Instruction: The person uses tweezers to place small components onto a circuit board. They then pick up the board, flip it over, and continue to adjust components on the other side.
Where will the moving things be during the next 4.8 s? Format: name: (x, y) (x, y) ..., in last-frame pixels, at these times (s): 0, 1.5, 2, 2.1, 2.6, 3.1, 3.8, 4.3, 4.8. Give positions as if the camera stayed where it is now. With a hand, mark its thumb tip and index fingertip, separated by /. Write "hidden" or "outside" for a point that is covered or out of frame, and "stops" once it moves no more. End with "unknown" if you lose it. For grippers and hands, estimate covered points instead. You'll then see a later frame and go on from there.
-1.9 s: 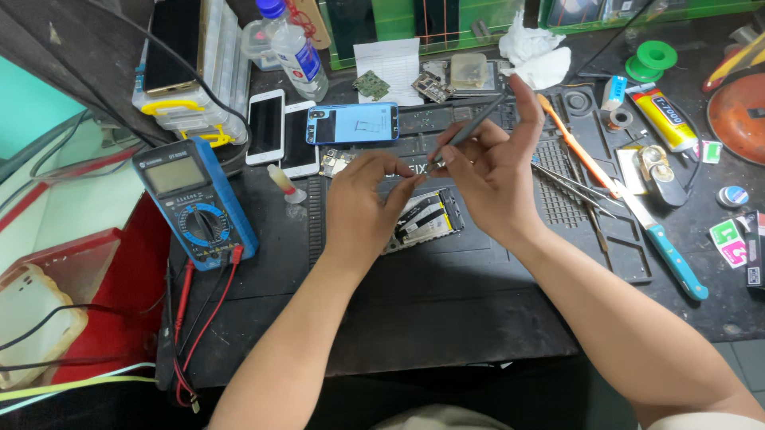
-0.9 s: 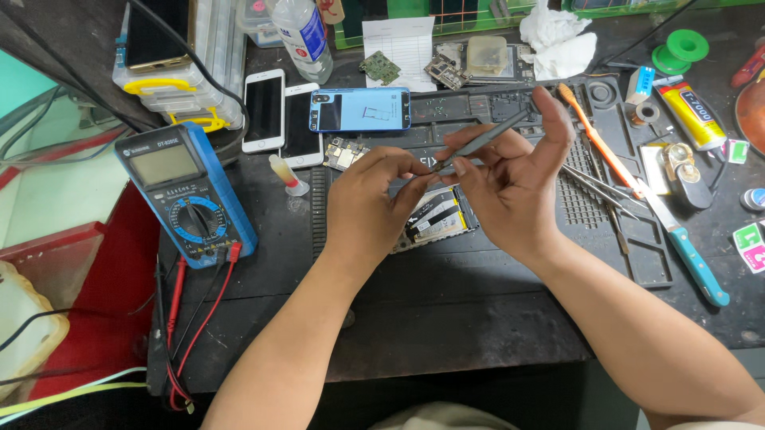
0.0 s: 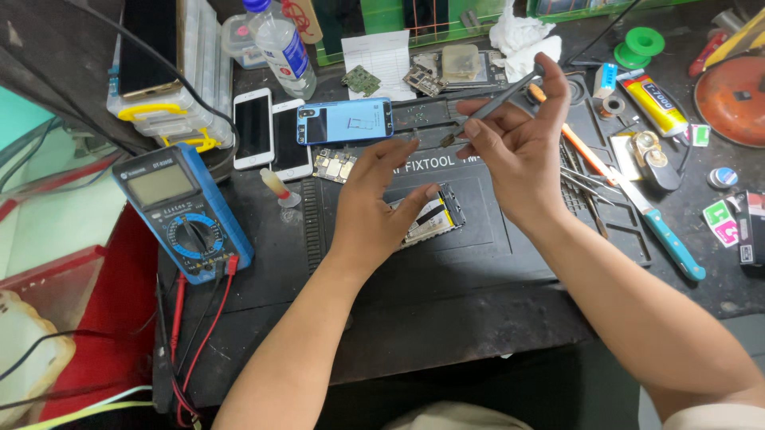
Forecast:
gray precision screwdriver: (493, 105) (467, 174) (455, 179) (453, 192) (457, 190) (461, 188) (502, 145) (532, 113) (533, 103)
left hand: (432, 187)/(418, 145) (457, 283)/(453, 213) (453, 291)/(453, 215) (454, 290)/(452, 215) (453, 290)/(452, 215) (450, 288)/(452, 216) (452, 287)/(449, 215) (452, 169)/(437, 143) (429, 134)/(425, 108)
right hand: (470, 125)/(535, 63) (472, 188)/(478, 151) (460, 176)/(479, 160) (447, 177)/(493, 179) (446, 172)/(497, 184) (466, 183)/(490, 176) (450, 190)/(476, 182) (513, 106)/(518, 93) (535, 101)/(537, 90)

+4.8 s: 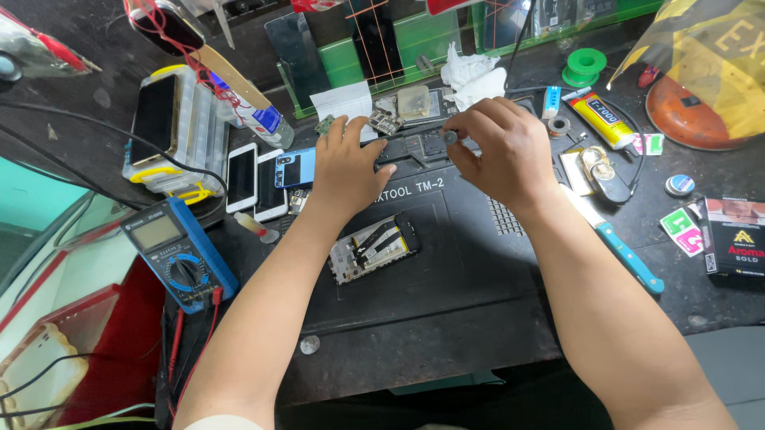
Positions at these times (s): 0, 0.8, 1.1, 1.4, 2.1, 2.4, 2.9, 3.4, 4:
gray precision screwdriver: (452, 137) (456, 136) (456, 135) (463, 135) (450, 139) (457, 136) (443, 127) (399, 177) (393, 178)
left hand: (388, 169)/(381, 146) (374, 143)/(378, 143) (374, 155)/(383, 151) (377, 140)/(378, 137) (380, 156)/(380, 155) (376, 143)/(376, 139) (383, 160)/(381, 159) (369, 210)/(363, 210) (370, 210)/(362, 209)
right hand: (455, 135)/(451, 126) (456, 133)/(452, 123) (454, 133)/(452, 122) (457, 127)/(449, 120) (454, 132)/(443, 126) (458, 132)/(445, 124) (446, 124)/(440, 106) (386, 195)/(419, 142) (383, 194)/(411, 139)

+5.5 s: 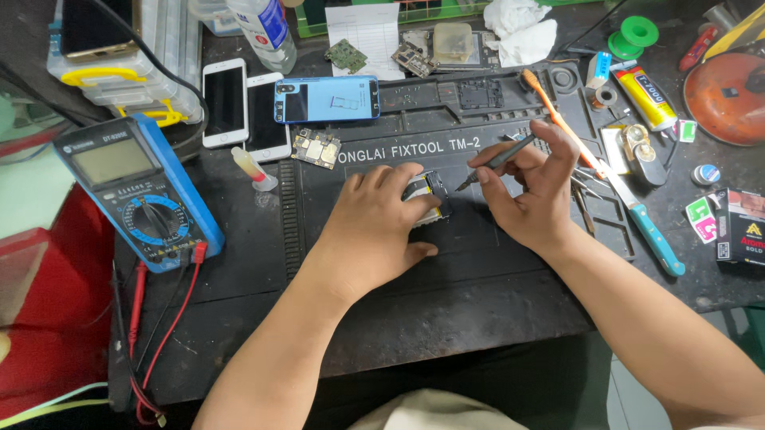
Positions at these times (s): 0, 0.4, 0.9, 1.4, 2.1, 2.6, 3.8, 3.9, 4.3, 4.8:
gray precision screwdriver: (498, 159) (482, 161) (479, 164) (451, 185) hidden hidden (543, 102) (547, 101) (542, 103) (569, 57)
left hand: (425, 254)/(431, 204) (429, 260)/(437, 211) (436, 263)/(436, 210) (431, 264)/(431, 211) (427, 265)/(433, 210) (426, 265)/(432, 207) (424, 107)/(425, 87) (424, 106)/(425, 86) (424, 105)/(419, 88) (428, 96)/(430, 93)
right hand: (477, 170)/(536, 117) (463, 176)/(507, 124) (462, 177)/(499, 129) (454, 171)/(486, 158) (477, 180)/(491, 185) (465, 180)/(486, 180) (524, 99)/(531, 85) (528, 97)/(535, 82) (524, 100)/(529, 85) (552, 70)/(547, 59)

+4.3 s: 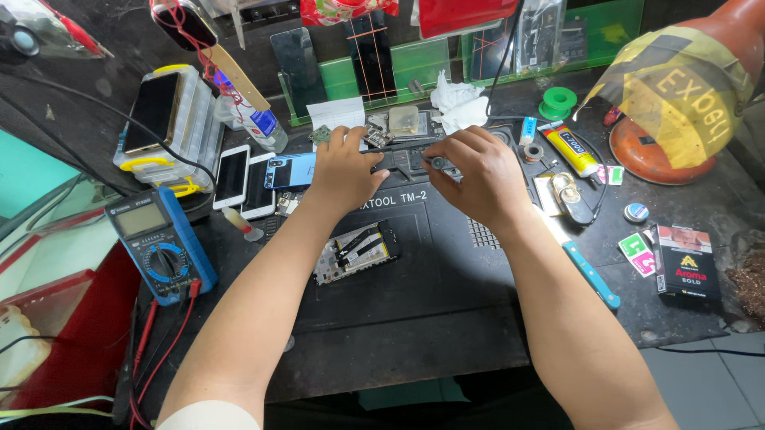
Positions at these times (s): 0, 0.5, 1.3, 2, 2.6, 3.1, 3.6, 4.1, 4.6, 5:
gray precision screwdriver: (442, 165) (448, 132) (401, 179) (400, 184) (411, 174) (397, 200) (410, 229) (401, 234) (386, 240) (384, 253)
left hand: (382, 172)/(377, 160) (369, 166)/(372, 163) (357, 208)/(360, 204) (359, 204)/(359, 200) (365, 207)/(366, 190) (366, 269)/(348, 229) (368, 275)/(352, 237) (370, 273)/(351, 239) (364, 273)/(347, 243) (362, 272)/(348, 238)
right hand: (429, 164)/(428, 153) (438, 142)/(434, 135) (393, 191)/(438, 134) (389, 197)/(427, 149) (397, 187)/(442, 140) (393, 216)/(414, 165) (403, 241)/(423, 202) (393, 244)/(408, 209) (386, 246)/(403, 231) (387, 233)/(416, 236)

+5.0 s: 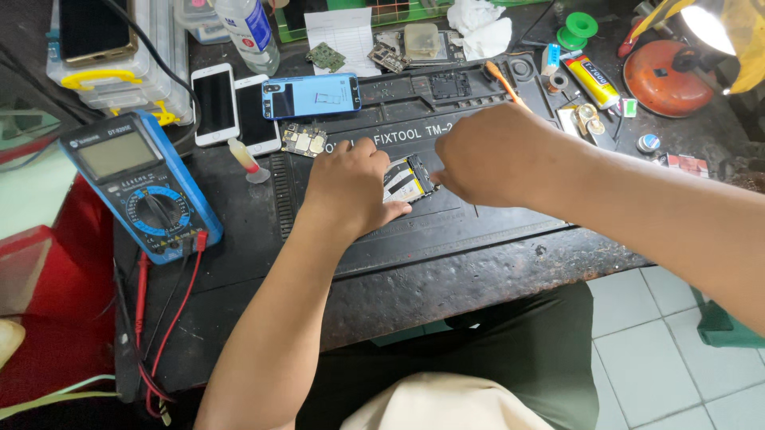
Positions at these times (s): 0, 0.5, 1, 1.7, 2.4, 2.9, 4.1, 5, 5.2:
gray precision screwdriver: (435, 185) hidden hidden (481, 53) (483, 63) (484, 72) (503, 61) (481, 80) (468, 86)
left hand: (400, 209)/(378, 173) (405, 213)/(382, 172) (411, 209)/(387, 168) (397, 140)/(382, 119) (398, 98)/(399, 76) (402, 97)/(401, 86) (400, 94)/(402, 85) (416, 119)/(418, 118) (410, 126)/(409, 125)
right hand: (441, 163)/(471, 166) (440, 168)/(461, 167) (448, 169)/(456, 178) (484, 67)/(477, 50) (478, 66)/(484, 58) (474, 70)/(478, 63) (489, 54)/(487, 44) (449, 108)/(544, 36) (439, 115)/(520, 42)

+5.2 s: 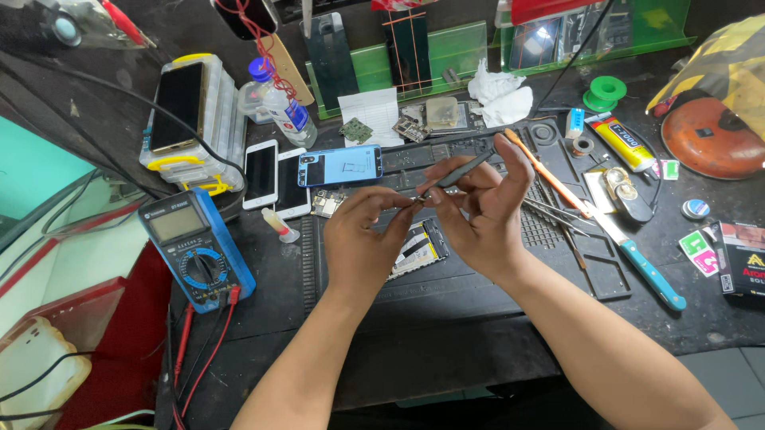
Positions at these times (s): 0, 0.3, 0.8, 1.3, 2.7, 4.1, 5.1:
gray precision screwdriver: (458, 172) (450, 180) (448, 170) (464, 185) (430, 207) (433, 214) (484, 159)
left hand: (409, 205)/(407, 205) (403, 206)/(403, 207) (406, 206)/(402, 193) (426, 279)/(423, 238) (420, 271)/(423, 235) (421, 270)/(425, 235) (409, 175)/(397, 153)
right hand: (435, 195)/(502, 135) (431, 199)/(488, 146) (426, 189)/(476, 138) (456, 201)/(486, 154) (432, 196)/(437, 187) (434, 207)/(450, 199) (470, 157)/(467, 151)

